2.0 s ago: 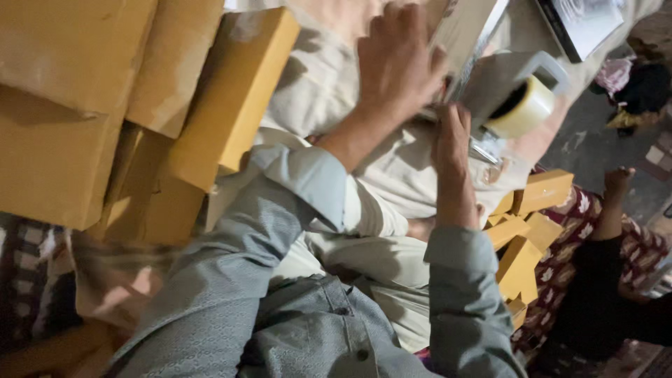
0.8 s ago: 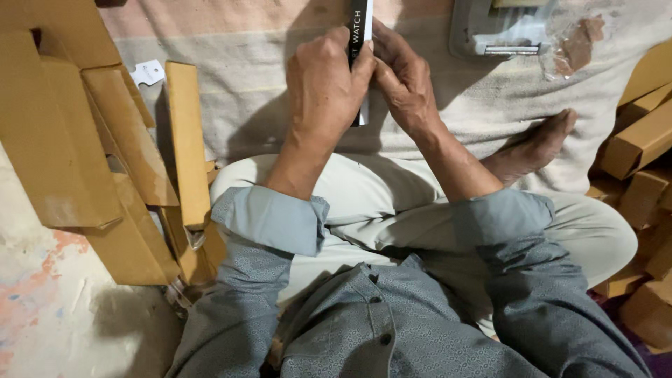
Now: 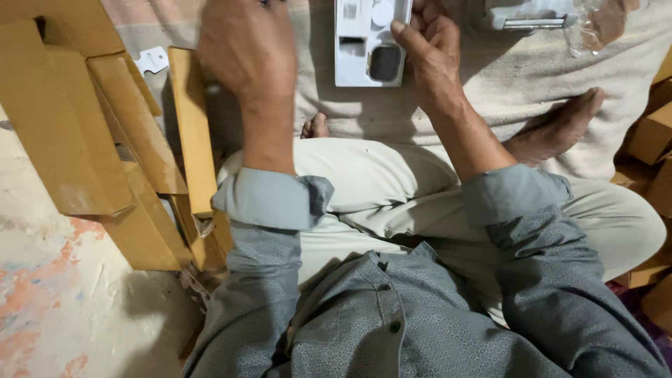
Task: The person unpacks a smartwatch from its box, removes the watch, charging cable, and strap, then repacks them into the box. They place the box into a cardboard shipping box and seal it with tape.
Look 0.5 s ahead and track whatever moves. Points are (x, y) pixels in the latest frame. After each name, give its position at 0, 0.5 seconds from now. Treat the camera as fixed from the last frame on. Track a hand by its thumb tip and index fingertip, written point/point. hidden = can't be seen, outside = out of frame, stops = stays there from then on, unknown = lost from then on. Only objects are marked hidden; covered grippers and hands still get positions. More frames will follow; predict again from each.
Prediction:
left hand: outside/(253, 2) (305, 4)/outside
right hand: (397, 29)/(397, 5) (364, 68)/(384, 15)

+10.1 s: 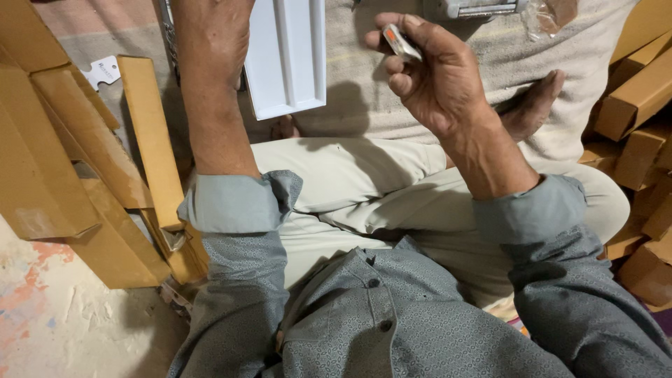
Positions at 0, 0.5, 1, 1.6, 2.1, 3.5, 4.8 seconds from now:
white plastic box tray: hidden hidden (288, 44) (293, 42) (294, 42) (364, 73) hidden
smartwatch body: (400, 43) (375, 58) (378, 38) (397, 44) (401, 41) (379, 25) hidden
right hand: (419, 19)/(388, 22) (398, 27)/(356, 37) (369, 62)/(369, 1) (380, 44)/(392, 23) (387, 35)/(395, 4) (397, 23)/(407, 7) (363, 60)/(355, 24)

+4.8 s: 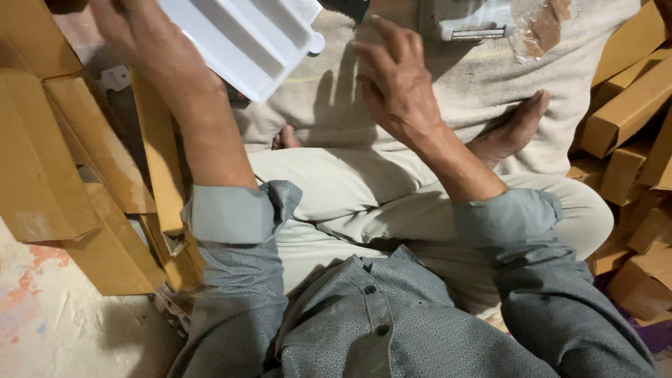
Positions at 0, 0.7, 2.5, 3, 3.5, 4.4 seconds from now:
white plastic box tray: hidden (205, 33) hidden (300, 19) (361, 36) (240, 28)
white charging cable: (316, 44) (316, 44) (361, 84) (381, 40) (364, 46) (250, 28)
right hand: (365, 75)/(359, 42) (358, 71)/(349, 46) (372, 87)/(372, 70) (382, 56)/(390, 50) (357, 67)/(371, 60) (353, 49)/(360, 49)

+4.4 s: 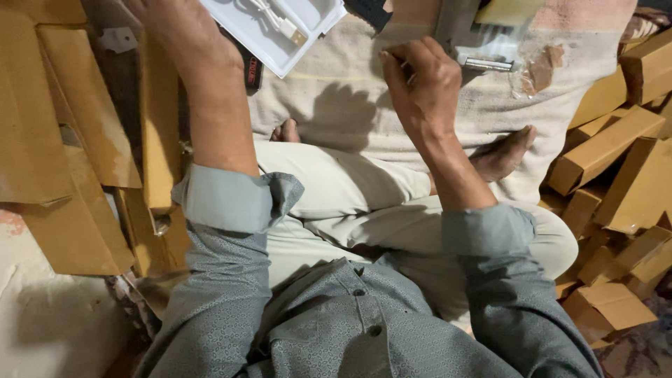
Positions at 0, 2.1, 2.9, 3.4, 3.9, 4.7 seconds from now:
white plastic box tray: (273, 16) (303, 25) (367, 48) (367, 47) (340, 38) (310, 28)
white charging cable: (275, 18) (297, 35) (357, 80) (358, 79) (333, 62) (305, 42)
long black ribbed strap: (368, 11) (412, 33) (390, 47) (385, 48) (362, 37) (334, 23)
left hand: outside outside outside/(337, 12) outside/(339, 7) unknown
right hand: (387, 57)/(393, 58) (446, 33)/(421, 16) (401, 51)/(407, 52) (389, 57)/(401, 58) (390, 63)/(393, 56) (377, 71)/(374, 57)

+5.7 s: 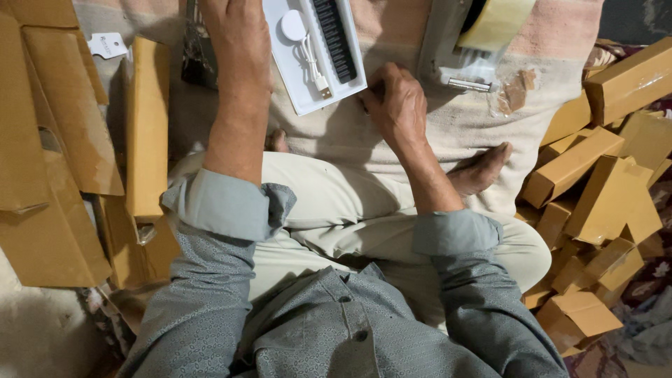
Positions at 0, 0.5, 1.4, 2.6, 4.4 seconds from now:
white plastic box tray: (312, 41) (316, 42) (371, 58) (356, 60) (379, 50)
smartwatch body: hidden hidden (362, 4) outside hidden
white charging cable: (307, 54) (311, 58) (353, 98) (324, 105) (353, 75)
long black ribbed strap: (334, 38) (338, 40) (389, 41) (372, 53) (407, 30)
black strap with buckle: (365, 101) (390, 61) (379, 95) (354, 108) (412, 96)
left hand: outside outside (357, 8)/(356, 20) (366, 15)/outside (357, 8)/(370, 2)
right hand: (363, 91)/(377, 84) (399, 63)/(403, 49) (391, 69)/(401, 64) (366, 111)/(382, 60) (405, 89)/(400, 66)

